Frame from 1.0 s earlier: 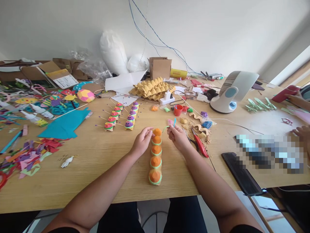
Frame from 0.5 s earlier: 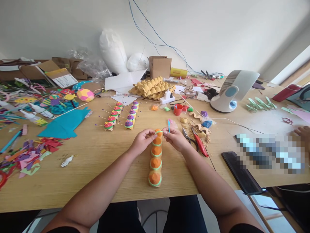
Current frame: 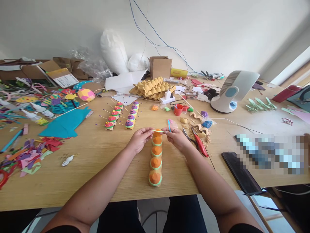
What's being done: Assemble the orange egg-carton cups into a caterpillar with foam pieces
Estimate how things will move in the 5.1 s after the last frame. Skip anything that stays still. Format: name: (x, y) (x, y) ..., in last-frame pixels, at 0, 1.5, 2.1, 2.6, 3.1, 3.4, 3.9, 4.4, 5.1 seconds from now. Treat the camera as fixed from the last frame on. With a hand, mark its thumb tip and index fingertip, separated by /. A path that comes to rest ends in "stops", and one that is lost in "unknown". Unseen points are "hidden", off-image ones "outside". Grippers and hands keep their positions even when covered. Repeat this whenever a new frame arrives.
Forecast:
small blue sculpting tool: (170, 126) (166, 130) (165, 131) (165, 132) (162, 135) (162, 135) (164, 133) (165, 134) (164, 129)
left hand: (154, 132)/(153, 129) (154, 135)/(154, 133) (154, 133)/(154, 131) (153, 134)/(155, 133) (151, 135)/(156, 135) (151, 135)/(156, 136) (152, 137)/(154, 134) stops
right hand: (164, 131)/(162, 131) (161, 137)/(162, 136) (161, 135)/(160, 134) (160, 137)/(160, 136) (162, 138)/(157, 137) (163, 138)/(157, 137) (163, 137)/(160, 136) (162, 137)/(161, 136) (162, 136)/(161, 131)

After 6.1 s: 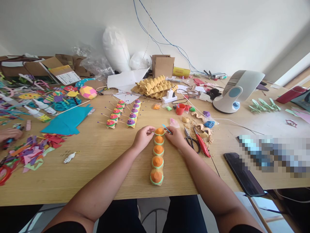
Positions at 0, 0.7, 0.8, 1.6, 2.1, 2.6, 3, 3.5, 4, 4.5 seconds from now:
small blue sculpting tool: (167, 128) (166, 129) (166, 129) (168, 125) (170, 124) stops
right hand: (166, 133)/(163, 130) (166, 133)/(163, 131) (166, 133)/(163, 131) (164, 131)/(164, 127) (167, 130)/(167, 124) (168, 130)/(166, 124) (166, 132)/(165, 122) (167, 129)/(166, 122) (166, 128)/(165, 125) (166, 127)/(165, 125)

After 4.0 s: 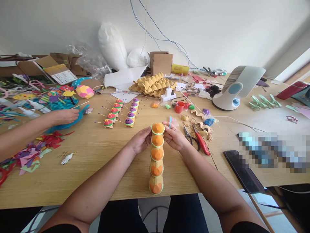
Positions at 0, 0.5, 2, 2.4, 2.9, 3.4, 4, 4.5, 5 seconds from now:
small blue sculpting tool: (170, 122) (170, 122) (173, 125) (172, 122) (173, 119) (162, 131) stops
left hand: (152, 127)/(158, 127) (153, 127)/(157, 127) (156, 134)/(160, 130) (156, 135)/(159, 130) (154, 130)/(157, 131) (153, 128)/(155, 131) stops
right hand: (164, 127)/(164, 123) (165, 126)/(164, 123) (166, 125)/(166, 124) (167, 124)/(165, 122) (171, 120)/(170, 125) (163, 131)/(166, 136) (163, 132)/(162, 135) stops

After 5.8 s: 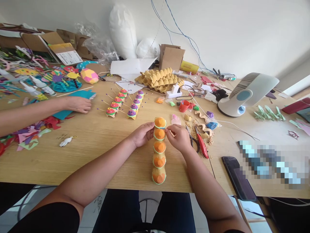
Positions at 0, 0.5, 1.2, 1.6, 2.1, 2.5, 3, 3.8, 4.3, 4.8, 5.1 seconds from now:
orange egg-carton caterpillar: (160, 150) (160, 149) (160, 149) (160, 150) (160, 151) (158, 149) (158, 145) (157, 141) (159, 145) stops
small blue sculpting tool: (165, 128) (165, 128) (167, 127) (177, 123) (175, 124) (169, 126) (170, 123) (173, 119) (174, 119) (166, 127) (165, 126)
left hand: (156, 123)/(159, 125) (156, 123)/(157, 125) (157, 123)/(158, 126) (157, 124)/(158, 127) (157, 126)/(159, 128) (157, 126)/(157, 126) (156, 123)/(157, 124) (155, 117)/(162, 120) (158, 126)/(160, 124) stops
right hand: (166, 129)/(166, 133) (168, 129)/(168, 133) (168, 127)/(168, 133) (177, 123)/(176, 133) (176, 125)/(174, 134) (170, 127)/(169, 134) (169, 125)/(168, 130) (165, 125)/(170, 126) (174, 120)/(172, 128) (167, 126)/(168, 130) (168, 126)/(167, 130)

